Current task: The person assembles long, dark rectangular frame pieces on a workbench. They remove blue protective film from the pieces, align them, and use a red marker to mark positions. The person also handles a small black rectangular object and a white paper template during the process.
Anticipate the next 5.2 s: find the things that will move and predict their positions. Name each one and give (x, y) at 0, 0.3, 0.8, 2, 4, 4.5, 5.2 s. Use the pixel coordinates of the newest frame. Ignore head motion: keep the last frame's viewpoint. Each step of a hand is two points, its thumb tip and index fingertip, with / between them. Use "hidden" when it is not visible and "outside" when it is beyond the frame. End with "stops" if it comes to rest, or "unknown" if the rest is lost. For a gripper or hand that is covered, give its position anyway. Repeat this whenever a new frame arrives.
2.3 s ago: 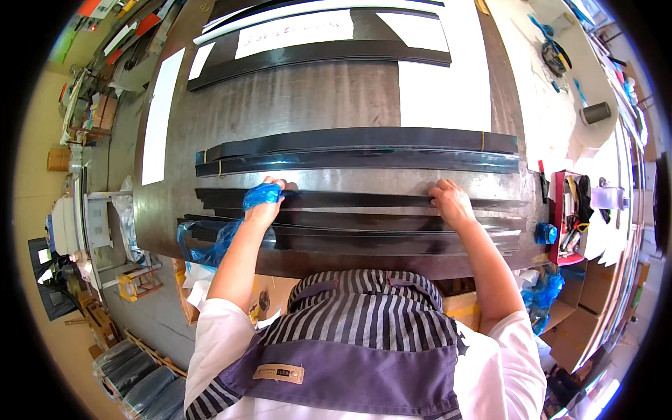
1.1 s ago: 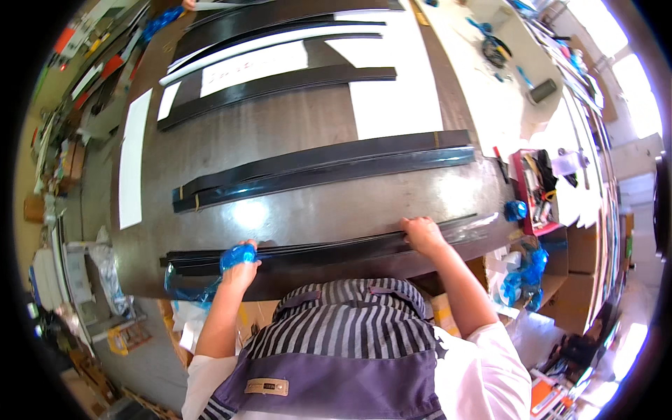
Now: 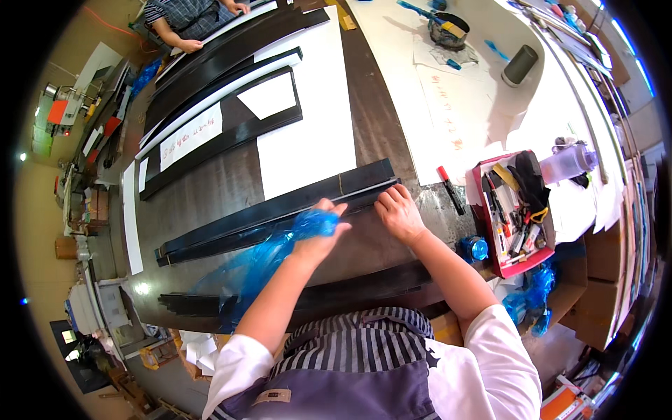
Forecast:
crumpled blue protective film: (294, 236) (298, 225) (310, 226) (314, 232) (294, 278) (246, 291) (308, 251)
small bunch of black strips: hidden (284, 223) (288, 220) (289, 223) (325, 259) (299, 248) (293, 251)
left hand: (342, 222)/(343, 210) (338, 202)/(338, 200) (358, 218)/(359, 206) (360, 217)/(361, 208) (349, 268)/(352, 253) (287, 286)/(285, 292) (345, 247)/(364, 235)
right hand: (379, 210)/(382, 209) (393, 194)/(393, 182) (392, 207)/(393, 203) (395, 204)/(398, 200) (530, 200)/(530, 189) (413, 220)/(416, 207) (426, 207)/(428, 201)

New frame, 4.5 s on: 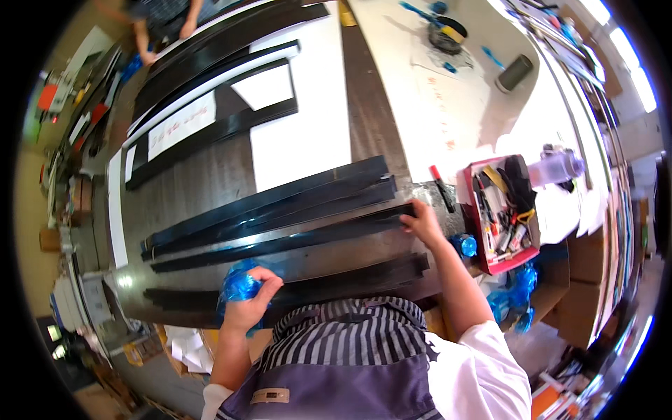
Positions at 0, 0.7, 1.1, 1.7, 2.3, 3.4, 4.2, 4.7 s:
crumpled blue protective film: (240, 285) (298, 245) (307, 241) (303, 243) (294, 239) (294, 245) (306, 246) (299, 247)
small bunch of black strips: (289, 241) (282, 245) (278, 246) (277, 248) (274, 246) (274, 248) (270, 250) (266, 251)
left hand: (282, 280)/(280, 285) (334, 242)/(354, 230) (356, 237)/(360, 230) (356, 237)/(359, 224) (346, 233)/(344, 227) (349, 223)/(348, 217) (362, 234)/(362, 231) (353, 223)/(351, 221)
right hand: (402, 217)/(405, 205) (416, 206)/(418, 200) (391, 232)/(388, 227) (374, 245)/(372, 240) (390, 224)/(389, 220) (392, 228)/(390, 222) (387, 231)/(386, 228) (395, 230)/(396, 215)

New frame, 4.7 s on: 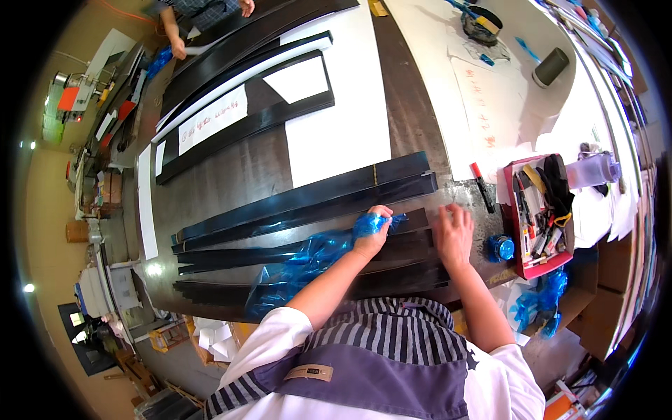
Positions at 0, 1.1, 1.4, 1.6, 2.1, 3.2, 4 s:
crumpled blue protective film: (336, 243) (227, 306) (131, 321) (120, 372) (195, 312) (229, 283) (234, 299)
small bunch of black strips: (302, 249) (284, 247) (277, 242) (279, 234) (291, 238) stops
left hand: (392, 218)/(389, 217) (253, 340)/(237, 340) (118, 328)/(124, 327) (113, 373)/(119, 371) (206, 318)/(206, 307) (242, 295)/(249, 286) (227, 302)/(228, 302)
right hand: (434, 227)/(436, 212) (349, 256)/(332, 239) (365, 245)/(347, 231) (368, 242)/(350, 227) (222, 331)/(205, 299) (248, 293)/(237, 283) (269, 320)/(265, 307)

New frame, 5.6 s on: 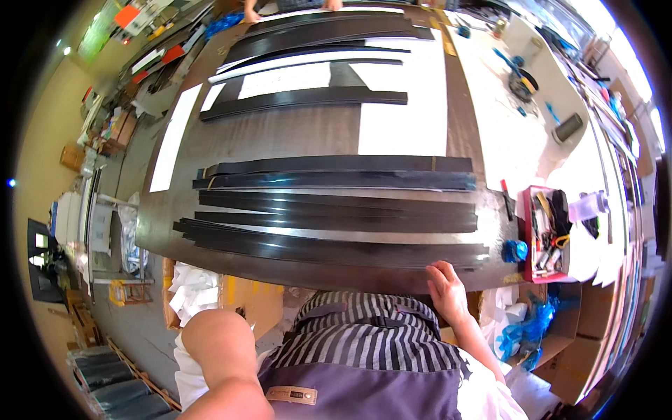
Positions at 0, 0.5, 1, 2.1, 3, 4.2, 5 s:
stack of loose black strips: (331, 252) (331, 252) (331, 252) (322, 268) stops
small bunch of black strips: (336, 211) (336, 211) (320, 220) (320, 256) (326, 261) stops
right hand: (432, 284)/(430, 269) (390, 265)/(385, 257) (391, 233)/(385, 201) (387, 265)/(381, 237) (391, 273)/(381, 247) stops

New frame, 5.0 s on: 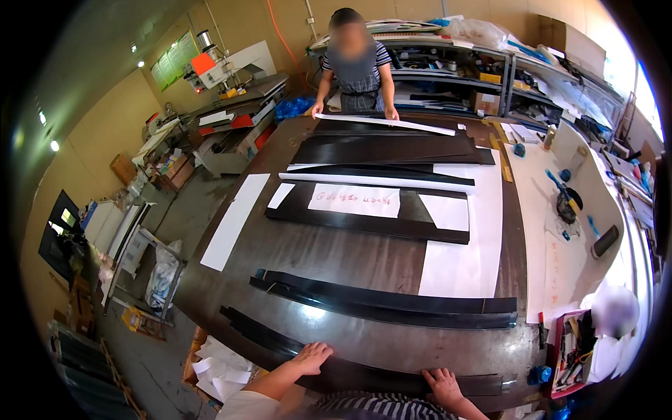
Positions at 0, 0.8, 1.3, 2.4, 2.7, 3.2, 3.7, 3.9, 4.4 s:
banded bundle of film-covered strips: (380, 313) (380, 313) (392, 326) (378, 330) (365, 340) (360, 336) (345, 332) (365, 334) (415, 339)
left hand: (319, 367)/(331, 352) (343, 355)/(350, 334) (360, 322)/(373, 302) (364, 327)/(372, 319) (353, 343)/(363, 331) (253, 297)/(234, 290) (259, 302)/(245, 290) (258, 295)/(248, 286) outside
right hand: (428, 396)/(424, 372) (424, 395)/(425, 368) (473, 332)/(471, 318) (475, 350)/(470, 333) (467, 361)/(461, 343) (522, 339)/(534, 333) (520, 346)/(527, 341) (519, 351)/(527, 344) (508, 371)/(512, 360)

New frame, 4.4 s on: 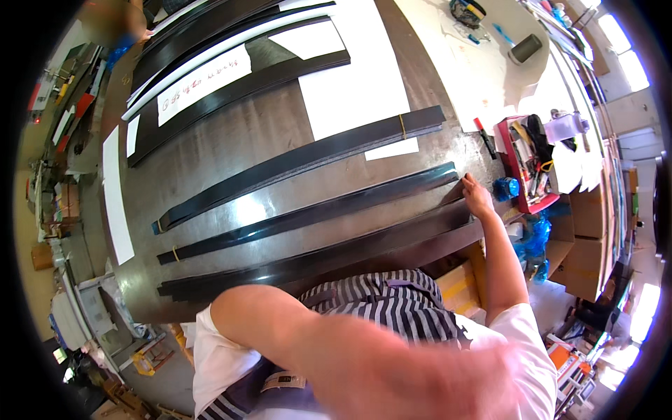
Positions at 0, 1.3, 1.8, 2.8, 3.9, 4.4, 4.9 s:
banded bundle of film-covered strips: (315, 212) (361, 199) (381, 197) stops
left hand: (447, 371)/(447, 375) (396, 197)/(397, 175) (426, 198)/(419, 182) (433, 186)/(428, 187) stops
right hand: (465, 192)/(463, 178) (435, 184)/(442, 165) (447, 179)/(446, 172) (528, 157)/(525, 156) (536, 159)/(537, 157) (514, 173)/(514, 170) (537, 152)/(538, 151)

